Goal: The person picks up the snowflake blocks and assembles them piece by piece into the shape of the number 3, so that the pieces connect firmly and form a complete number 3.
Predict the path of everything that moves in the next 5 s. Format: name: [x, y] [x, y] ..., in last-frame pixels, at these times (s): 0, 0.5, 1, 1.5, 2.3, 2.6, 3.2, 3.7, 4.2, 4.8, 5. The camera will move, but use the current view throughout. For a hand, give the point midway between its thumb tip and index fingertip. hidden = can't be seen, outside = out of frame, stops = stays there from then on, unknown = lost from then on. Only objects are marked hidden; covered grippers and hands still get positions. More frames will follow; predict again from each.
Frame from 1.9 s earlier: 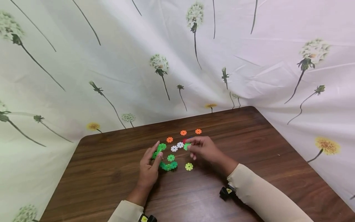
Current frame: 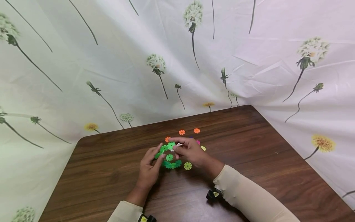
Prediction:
curved chain of green snowflake blocks: [160, 157] [160, 158] [160, 158] [160, 158] [153, 156] [150, 155] stops
light green snowflake block: [171, 146] [172, 147] [172, 149] [172, 147] [164, 147] [161, 147] stops
left hand: [156, 149] [156, 150] [157, 150] [156, 150] [149, 146] stops
right hand: [163, 144] [162, 146] [163, 148] [162, 147] [165, 149] [164, 150] [163, 154] [162, 157] [162, 159] stops

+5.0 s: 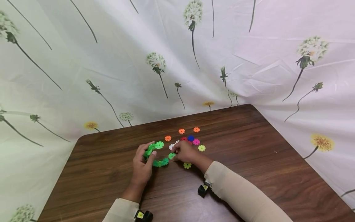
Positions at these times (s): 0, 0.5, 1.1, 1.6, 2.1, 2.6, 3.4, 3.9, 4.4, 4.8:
light green snowflake block: [159, 146] [159, 145] [160, 146] [159, 146] [160, 146] [160, 146] [163, 148] [163, 148] [162, 147] [166, 142]
green snowflake block: [172, 156] [173, 156] [173, 155] [169, 144] [168, 144] [168, 144] [169, 146] [169, 146] [168, 145] [172, 140]
right hand: [165, 158] [166, 157] [166, 156] [161, 144] [161, 144] [160, 145] [161, 147] [162, 148] [160, 146] [164, 141]

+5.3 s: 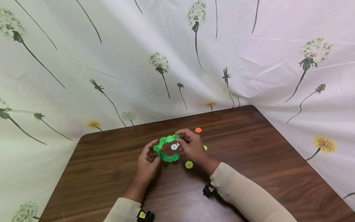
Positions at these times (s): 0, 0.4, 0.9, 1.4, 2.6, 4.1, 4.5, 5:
light green snowflake block: [170, 139] [170, 139] [170, 139] [171, 142] [164, 147] [159, 146] hidden hidden
green snowflake block: [176, 136] [176, 137] [176, 137] [177, 139] [171, 145] [164, 143] [166, 143] [167, 145]
yellow snowflake block: [189, 165] [189, 165] [189, 165] [189, 165] [189, 165] [188, 162] [180, 146] [177, 142]
right hand: [168, 138] [168, 138] [168, 137] [168, 140] [166, 144] [178, 163] [171, 147] [169, 141]

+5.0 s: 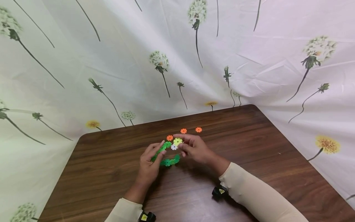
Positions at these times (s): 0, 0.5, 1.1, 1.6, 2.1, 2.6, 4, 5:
yellow snowflake block: [205, 148] [205, 148] [205, 148] [205, 148] [205, 148] [203, 148] [195, 145] [184, 139]
right hand: [169, 141] [168, 143] [168, 146] [173, 140] [189, 140] [195, 148] [187, 144] [177, 140]

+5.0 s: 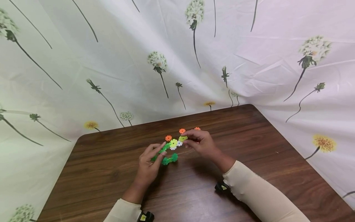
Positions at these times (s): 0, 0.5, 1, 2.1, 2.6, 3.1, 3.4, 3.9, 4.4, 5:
yellow snowflake block: [174, 144] [175, 144] [175, 145] [174, 147] [175, 145] [175, 144] [174, 143] [177, 147] [184, 143] [176, 151]
yellow snowflake block: [183, 139] [181, 141] [181, 142] [181, 145] [181, 143] [181, 141] [180, 140] [183, 144] [190, 140] [183, 150]
right hand: [176, 140] [173, 142] [173, 143] [172, 147] [173, 143] [177, 140] [176, 141] [168, 148] [174, 147] [169, 153]

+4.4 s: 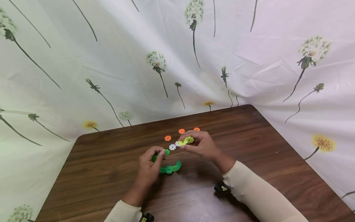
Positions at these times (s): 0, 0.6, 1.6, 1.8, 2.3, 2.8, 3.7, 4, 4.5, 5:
light green snowflake block: hidden hidden hidden hidden [167, 150] [163, 146] [159, 145] stops
green snowflake block: [167, 152] [168, 152] [168, 152] [167, 153] [170, 148] [166, 145] [163, 144] stops
yellow snowflake block: [183, 143] [175, 151] [173, 153] [172, 153] [175, 148] [171, 145] [167, 144] stops
yellow snowflake block: [189, 140] [182, 150] [180, 151] [180, 151] [182, 147] [177, 143] [173, 142] stops
left hand: [159, 152] [159, 152] [159, 154] [159, 154] [161, 151] [157, 148] [153, 147] stops
right hand: [173, 147] [168, 153] [165, 154] [164, 154] [167, 149] [173, 143] [181, 139] [183, 140] [188, 141] [189, 142]

